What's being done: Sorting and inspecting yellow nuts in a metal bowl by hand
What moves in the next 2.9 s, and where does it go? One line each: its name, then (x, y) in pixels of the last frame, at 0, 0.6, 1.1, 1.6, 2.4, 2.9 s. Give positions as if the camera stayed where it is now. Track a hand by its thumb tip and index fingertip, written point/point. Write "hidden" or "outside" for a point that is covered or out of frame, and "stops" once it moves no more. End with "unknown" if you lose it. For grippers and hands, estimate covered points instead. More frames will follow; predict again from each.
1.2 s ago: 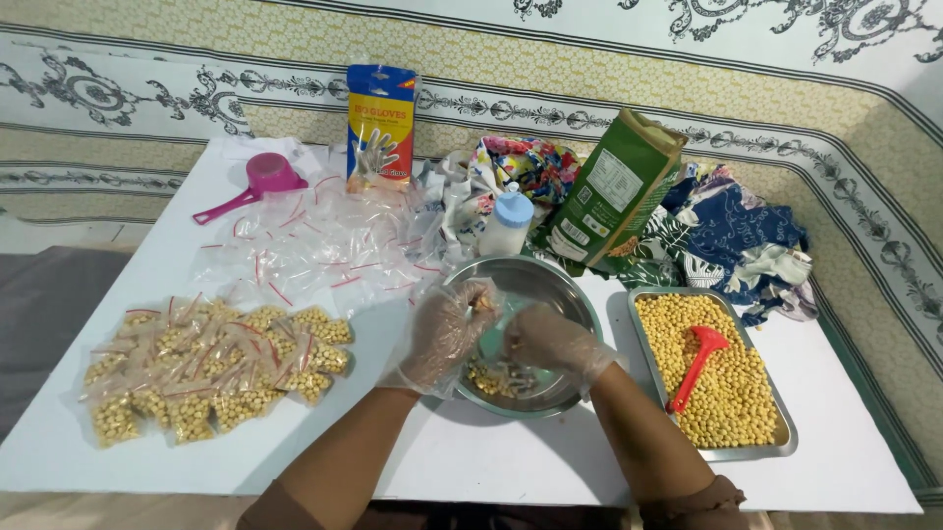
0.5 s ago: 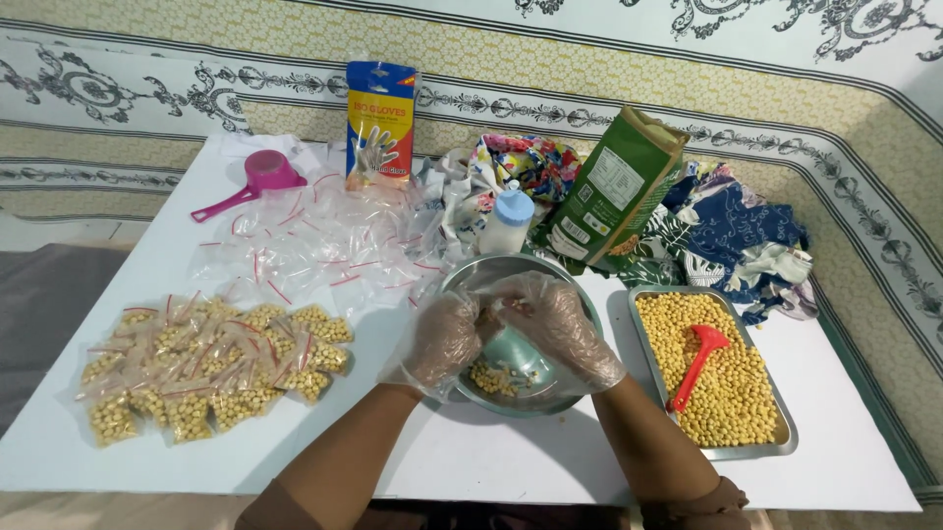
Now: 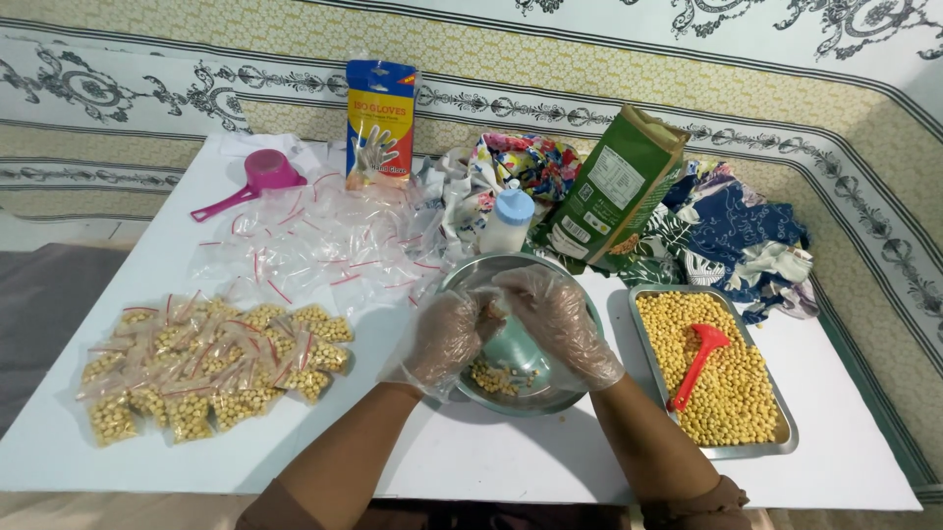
small clear zip bag of yellow nuts: (491, 312) (498, 302) (500, 302) (488, 305) (345, 347) (319, 345)
left hand: (511, 314)/(490, 314) (506, 321)/(502, 297) (507, 300)/(505, 292) (486, 303)/(480, 302) (338, 354)/(335, 345) (281, 325)/(283, 329)
right hand: (491, 293)/(482, 277) (507, 295)/(495, 273) (505, 297)/(500, 292) (493, 298)/(490, 296) (344, 356)/(361, 353) (333, 361)/(330, 354)

